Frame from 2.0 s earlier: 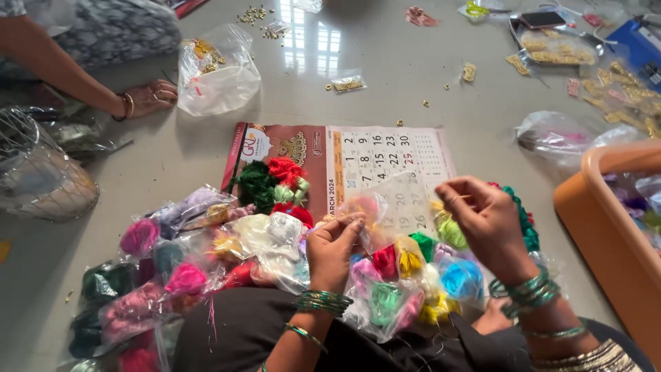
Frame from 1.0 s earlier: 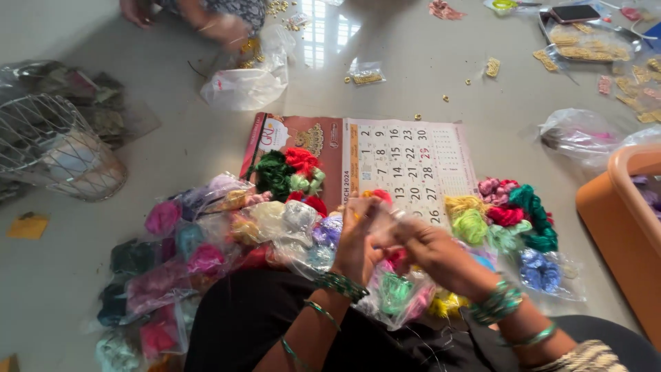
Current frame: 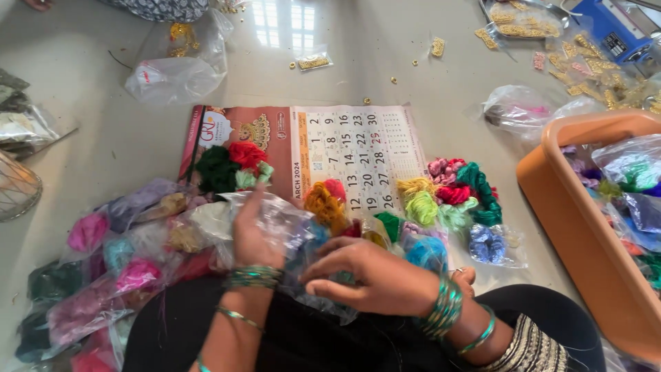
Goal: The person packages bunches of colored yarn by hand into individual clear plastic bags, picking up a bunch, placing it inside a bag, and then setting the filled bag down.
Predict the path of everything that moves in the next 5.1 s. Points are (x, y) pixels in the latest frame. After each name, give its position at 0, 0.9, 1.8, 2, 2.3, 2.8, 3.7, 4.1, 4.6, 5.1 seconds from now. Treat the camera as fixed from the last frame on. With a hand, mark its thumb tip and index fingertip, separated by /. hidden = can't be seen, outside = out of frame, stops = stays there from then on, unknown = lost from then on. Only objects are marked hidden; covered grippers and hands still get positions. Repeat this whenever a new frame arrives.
clear plastic bag: (279, 219) (144, 216) (288, 203) (269, 204) (273, 206) (295, 214) (310, 215) (318, 216) (323, 213) (349, 203)
bright red yarn bunch: (247, 155) (227, 159) (337, 170) (358, 181) (403, 182) (327, 233) (308, 216) (315, 218) (320, 211) (345, 203)
left hand: (254, 187)/(266, 190) (52, 205)/(108, 194) (234, 166)/(260, 170) (224, 170)/(252, 171) (218, 175)/(250, 179) (256, 183)/(279, 190) (270, 187)/(310, 188) (282, 188)/(315, 188) (297, 189)/(322, 193) (313, 189)/(355, 200)
right hand: (312, 289)/(303, 276) (243, 164)/(230, 154) (358, 186)/(352, 160) (380, 181)/(370, 172) (390, 173)/(395, 176) (332, 226)/(319, 210) (327, 275)/(314, 218) (336, 261)/(328, 210) (325, 286)/(313, 233) (361, 225)/(354, 202)

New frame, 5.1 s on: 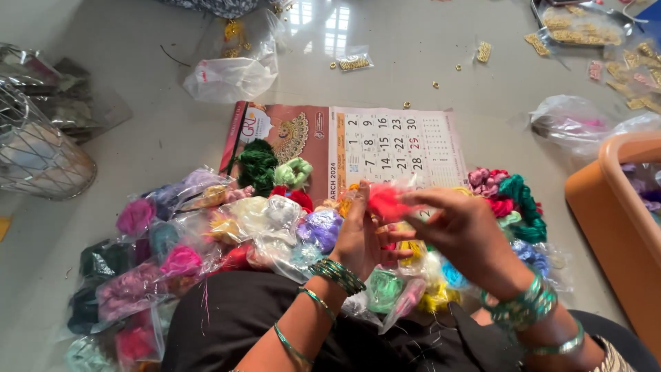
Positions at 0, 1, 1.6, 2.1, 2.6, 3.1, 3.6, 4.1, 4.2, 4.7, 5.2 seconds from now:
clear plastic bag: hidden hidden hidden (645, 335) (588, 191) (377, 191) (309, 183) (203, 192) (202, 197) (206, 184) (236, 165)
dark red yarn bunch: (293, 197) (293, 197) (293, 197) (293, 197) (293, 197) (293, 197) (293, 197) (293, 197) (293, 197) (338, 151) (357, 155)
left hand: (360, 184)/(400, 199) (264, 174)/(271, 170) (291, 225)/(299, 217) (272, 278)/(286, 260) (325, 185)/(334, 175) (379, 234)/(334, 136) (336, 199)/(327, 174) (184, 175)/(202, 155) (184, 177)/(200, 156) (188, 166)/(208, 147) (260, 184)/(257, 148)
right hand: (409, 223)/(402, 200) (616, 248)/(625, 239) (601, 344)/(634, 333) (629, 343)/(656, 339) outside/(545, 175) (406, 176)/(380, 181) (421, 166)/(390, 202) (315, 197)/(315, 191) (289, 203)/(290, 190) (340, 161)/(341, 154) (350, 172)/(354, 151)

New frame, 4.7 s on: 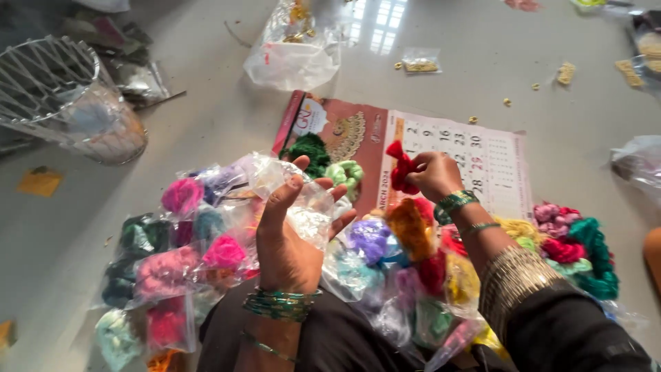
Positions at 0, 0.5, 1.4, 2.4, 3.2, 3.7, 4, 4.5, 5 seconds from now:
clear plastic bag: (299, 198) (331, 182) (458, 260) (446, 233) (431, 234) (446, 248) (446, 264) (442, 268) (439, 271)
dark red yarn bunch: (404, 168) (420, 174) (483, 246) (484, 236) (463, 249) (451, 245) (449, 247) (445, 251) (441, 255)
left hand: (292, 181)/(302, 158) (358, 209)/(348, 164) (472, 289)/(457, 208) (429, 243)/(435, 210) (434, 251)/(437, 218) (422, 257)/(432, 214) (429, 257)/(440, 220) (438, 267)/(456, 229) (420, 257)/(429, 227)
right hand: (405, 178)/(406, 171) (410, 190)/(417, 169) (465, 264)/(455, 257) (456, 242)/(453, 241) (447, 257)/(444, 234) (452, 261)/(453, 236) (438, 269)/(431, 250) (449, 283)/(434, 265) (616, 271)/(579, 231)

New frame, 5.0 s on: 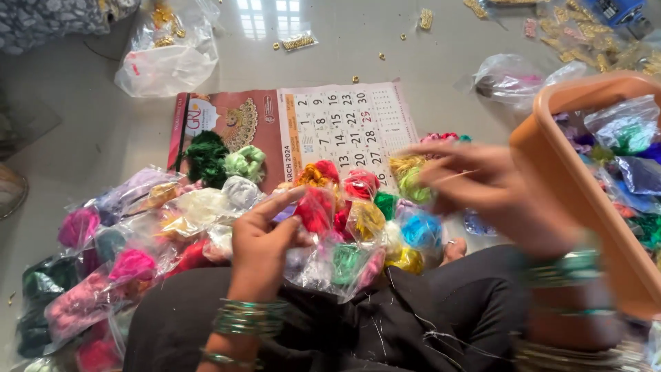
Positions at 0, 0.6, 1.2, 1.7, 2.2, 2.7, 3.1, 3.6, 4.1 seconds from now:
clear plastic bag: (313, 227) (298, 260) stops
dark red yarn bunch: (315, 212) (298, 254) stops
clear plastic bag: hidden hidden hidden (542, 155) (304, 201) (318, 228) (328, 221) (333, 210) (321, 214)
left hand: (298, 220)/(301, 190) (253, 236)/(262, 230) (249, 222)/(256, 218) (263, 204)/(268, 191) (297, 202)/(310, 201) (320, 218)/(325, 224) (320, 210)/(324, 195) (323, 208)/(336, 203) (312, 206)/(317, 203)
right hand: (432, 180)/(407, 156) (574, 322)/(596, 315) (554, 282)/(563, 274) (574, 173)/(567, 173) (327, 199)/(315, 167) (331, 232)/(316, 214) (339, 195)/(339, 199) (343, 191)/(346, 204) (328, 211)/(321, 202)

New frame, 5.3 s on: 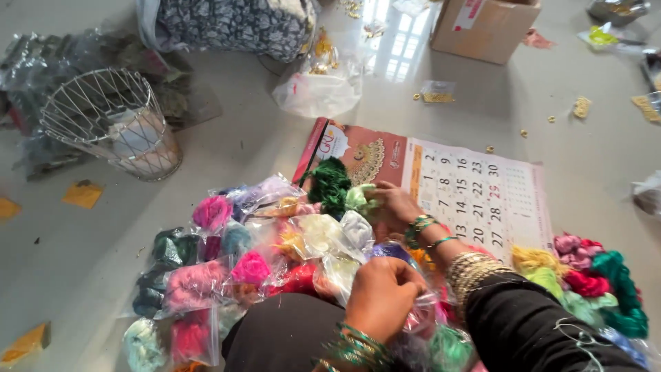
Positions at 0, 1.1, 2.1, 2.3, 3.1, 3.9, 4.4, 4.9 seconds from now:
clear plastic bag: (423, 305) (441, 263) (471, 285) (470, 280) (465, 273) (464, 268) (470, 267) (464, 267)
pale green yarn bunch: (360, 197) (531, 226) (583, 330) (582, 321) (552, 334) (542, 339) (572, 335) (604, 332)
left hand: (415, 284)/(416, 286) (435, 258)/(439, 257) (463, 273)/(462, 269) (461, 273)/(462, 266) (458, 257)/(443, 252) (449, 271)/(452, 245) (449, 280)/(465, 252) (447, 276)/(457, 252)
right hand: (374, 210)/(366, 195) (538, 219)/(522, 212) (484, 298)/(478, 263) (491, 294)/(490, 278) (483, 298)/(487, 281) (479, 301)/(477, 283) (485, 301)/(479, 276) (531, 267)/(520, 248)

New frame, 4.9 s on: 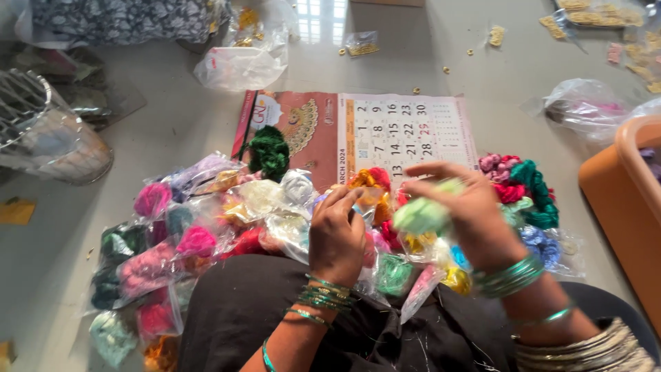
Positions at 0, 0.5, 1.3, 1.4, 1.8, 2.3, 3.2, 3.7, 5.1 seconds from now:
clear plastic bag: (367, 202) (365, 207) hidden hidden hidden (362, 220) (372, 221) (379, 219) (374, 221)
pale green yarn bunch: (426, 212) (377, 222) (386, 234) (383, 232) (387, 221) (422, 237) (392, 231) (392, 228) (390, 215)
left hand: (353, 212)/(360, 190) (361, 216)/(362, 200) (370, 217)/(372, 205) (367, 221)/(368, 209) (364, 223)/(369, 192) (358, 218)/(360, 209) (361, 221)/(366, 207) (379, 225)/(378, 210) (374, 229)/(378, 197)
right hand: (412, 186)/(405, 173) (366, 194)/(385, 195) (379, 216)/(360, 200) (375, 213)/(357, 202) (374, 217)/(374, 201) (405, 210)/(375, 213) (378, 228)/(375, 213) (389, 205)/(379, 217) (386, 217)/(373, 213)

